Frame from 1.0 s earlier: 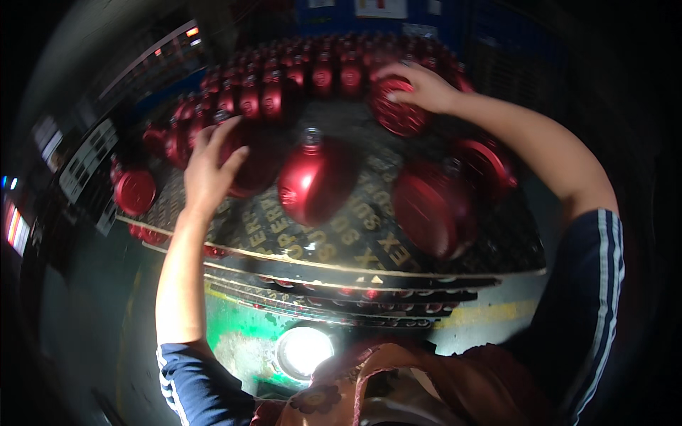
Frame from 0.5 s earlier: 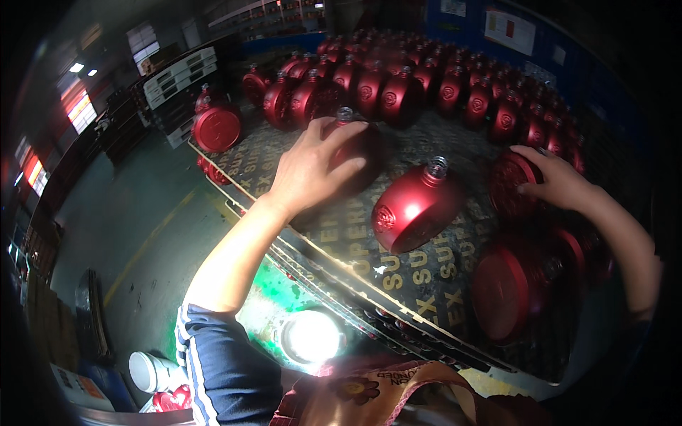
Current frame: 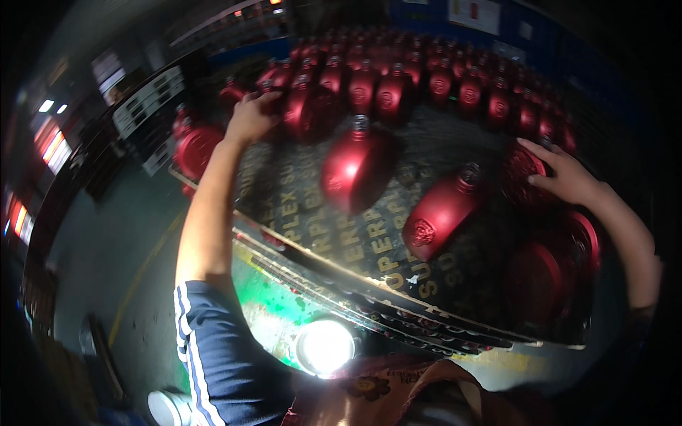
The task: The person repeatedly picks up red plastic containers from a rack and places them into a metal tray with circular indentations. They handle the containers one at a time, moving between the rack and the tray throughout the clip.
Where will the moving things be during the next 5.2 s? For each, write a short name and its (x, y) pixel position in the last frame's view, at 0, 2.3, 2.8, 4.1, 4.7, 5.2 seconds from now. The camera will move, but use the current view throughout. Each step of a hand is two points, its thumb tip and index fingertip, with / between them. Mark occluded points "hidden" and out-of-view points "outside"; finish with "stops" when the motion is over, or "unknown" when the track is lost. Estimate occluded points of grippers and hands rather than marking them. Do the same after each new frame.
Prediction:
red round flask bottle: (525, 176) hidden hidden (636, 296) hidden hidden
red round flask bottle: (272, 112) (252, 336) (238, 342) (253, 135) hidden hidden
red round flask bottle: hidden hidden (275, 327) outside outside outside
left hand: (274, 118)/(277, 91) (238, 348)/(252, 332) (232, 351)/(251, 336) (278, 157)/(269, 105) (264, 347)/(202, 323) unknown

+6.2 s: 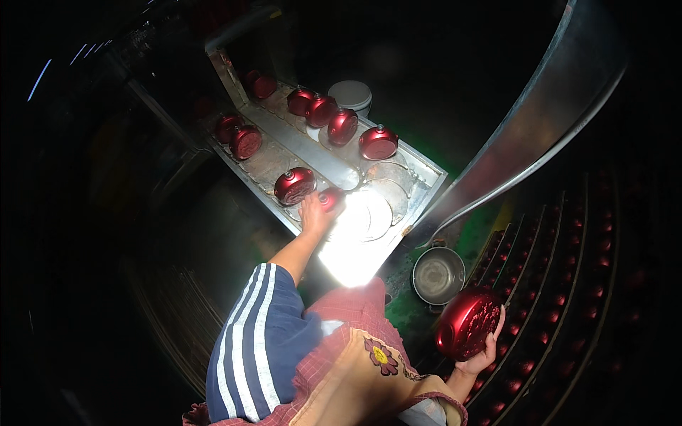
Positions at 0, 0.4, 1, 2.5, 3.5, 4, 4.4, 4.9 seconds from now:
red round flask bottle: (469, 323) (409, 347) (340, 230) (384, 309) (238, 73) (332, 74) (329, 77) (290, 86)
left hand: (334, 212)/(317, 191) (297, 173)/(283, 159) (275, 77)/(272, 72) (297, 109)/(305, 110) (295, 126)/(313, 112) (340, 104)/(332, 87) (329, 116)/(322, 95) (282, 181)/(288, 154)
right hand: (491, 334)/(502, 303) (438, 363)/(452, 331) (360, 225)/(383, 215) (380, 314)/(392, 281) (361, 179)/(370, 172) (389, 220)/(394, 216) (389, 209)/(391, 204) (392, 240)/(394, 235)

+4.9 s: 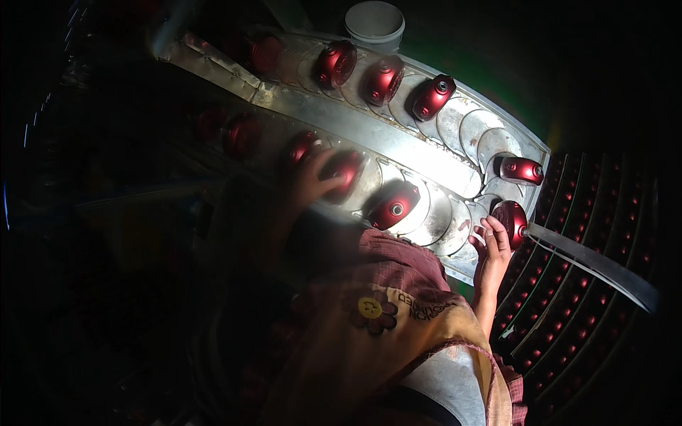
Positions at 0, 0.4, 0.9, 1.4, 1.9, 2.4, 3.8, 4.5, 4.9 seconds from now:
red round flask bottle: (343, 174) (373, 176) (407, 202) (421, 220) (421, 220) hidden hidden hidden hidden
left hand: (339, 183)/(333, 148) (391, 191)/(390, 175) (443, 228)/(441, 211) (462, 316)/(445, 301) (529, 366)/(527, 360) (564, 356)/(562, 355) (576, 372)/(576, 371) (569, 418)/(568, 415) unknown
right hand: (490, 229)/(488, 219) (499, 263)/(497, 251) (511, 323)/(512, 314) (526, 361)/(526, 351) (553, 385)/(554, 378) (574, 403)/(576, 400) unknown

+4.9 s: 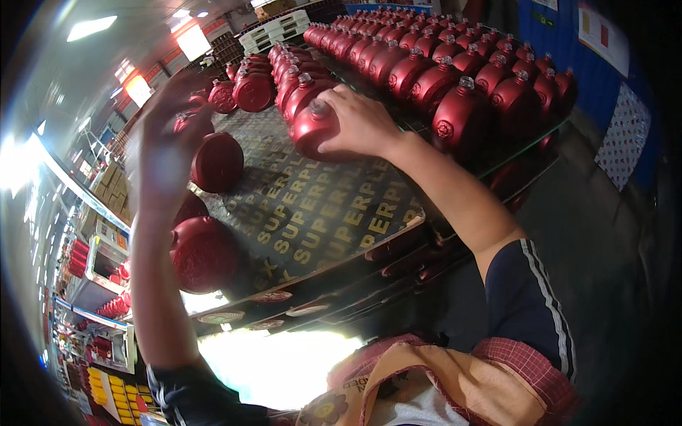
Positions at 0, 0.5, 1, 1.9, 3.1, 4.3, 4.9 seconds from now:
red round flask bottle: (320, 130) (463, 231) (461, 277) (238, 396) (173, 307) (187, 200) (135, 287)
red round flask bottle: (304, 101) (318, 105) (323, 142) (170, 396) (139, 323) (174, 214) (151, 209)
left hand: (201, 115)/(200, 87) (322, 108)/(311, 81) (331, 120)/(329, 81) (157, 404)/(141, 395) (124, 322)/(124, 313) (172, 217)/(179, 213) (138, 199)/(150, 184)
right hand: (324, 146)/(323, 101) (466, 283)/(503, 192) (479, 307)/(491, 231) (248, 410)/(222, 378) (166, 304)/(173, 288) (187, 198)/(178, 200) (125, 296)/(142, 276)

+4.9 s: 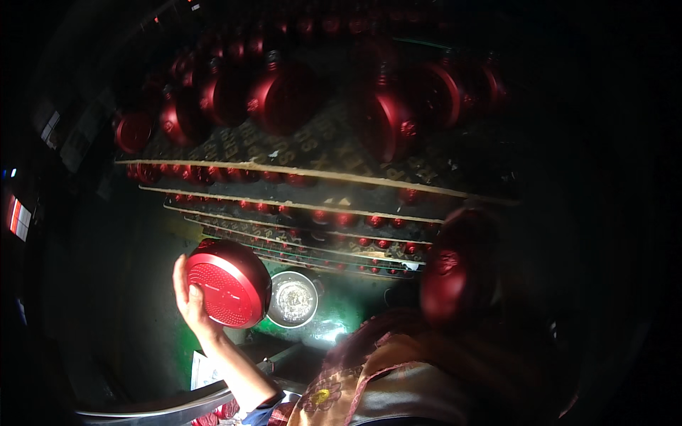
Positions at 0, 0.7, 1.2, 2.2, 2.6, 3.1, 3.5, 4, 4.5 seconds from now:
red round flask bottle: (458, 272) (567, 136) (542, 117) (441, 46) (442, 46) (442, 46) (442, 46) (443, 45) (428, 49)
red round flask bottle: (227, 283) (308, 23) (303, 65) (315, 55) stops
left hand: (192, 288)/(178, 257) (307, 0)/outside (308, 52)/(281, 38) (282, 205)/(268, 202) (354, 271)/(352, 270) (463, 270)/(461, 263) (493, 225)/(487, 227) (479, 172)/(472, 173) (469, 175)/(457, 175)
right hand: (495, 263)/(459, 214) (575, 135)/(585, 122) (548, 119)/(556, 101) (445, 40)/(448, 24) (538, 104)/(537, 97) (523, 123)/(520, 119) (492, 94)/(487, 89) (457, 47)/(441, 22) (423, 25)/(414, 30)

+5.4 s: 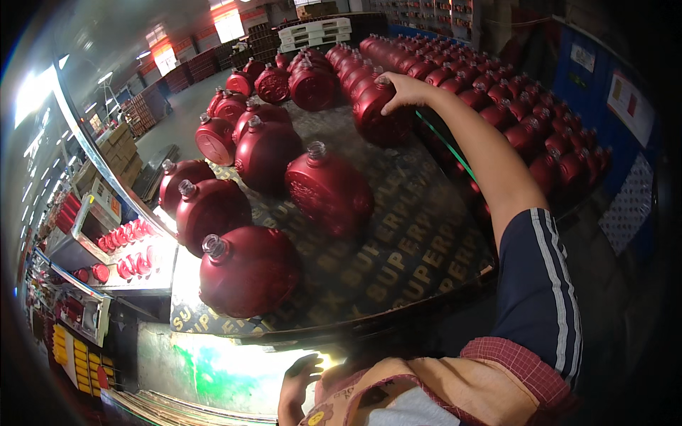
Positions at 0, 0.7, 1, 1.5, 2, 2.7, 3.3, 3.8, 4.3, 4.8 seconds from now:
red round flask bottle: (384, 112) (390, 147) (388, 146) (388, 146) (388, 146) (384, 147) (452, 122) (163, 411) (158, 424) (140, 378)
red round flask bottle: (365, 87) (365, 87) (365, 87) (377, 98) (486, 49) (576, 268) (521, 345) outside outside (164, 365)
left hand: (312, 363)/(316, 356) (331, 346)/(337, 340) (321, 360)/(325, 354) (308, 393)/(308, 378) (281, 308)/(290, 257) (387, 152)/(405, 114) (435, 132)/(473, 47) (153, 425)/(118, 396) outside/(129, 418) (120, 384)/(115, 367)
right hand: (383, 113)/(375, 80) (385, 152)/(384, 115) (390, 89)/(379, 70) (382, 106)/(379, 77) (463, 28)/outside (579, 296)/(591, 239) (523, 310)/(529, 279) outside/(336, 402) outside/(205, 404) (199, 373)/(183, 335)

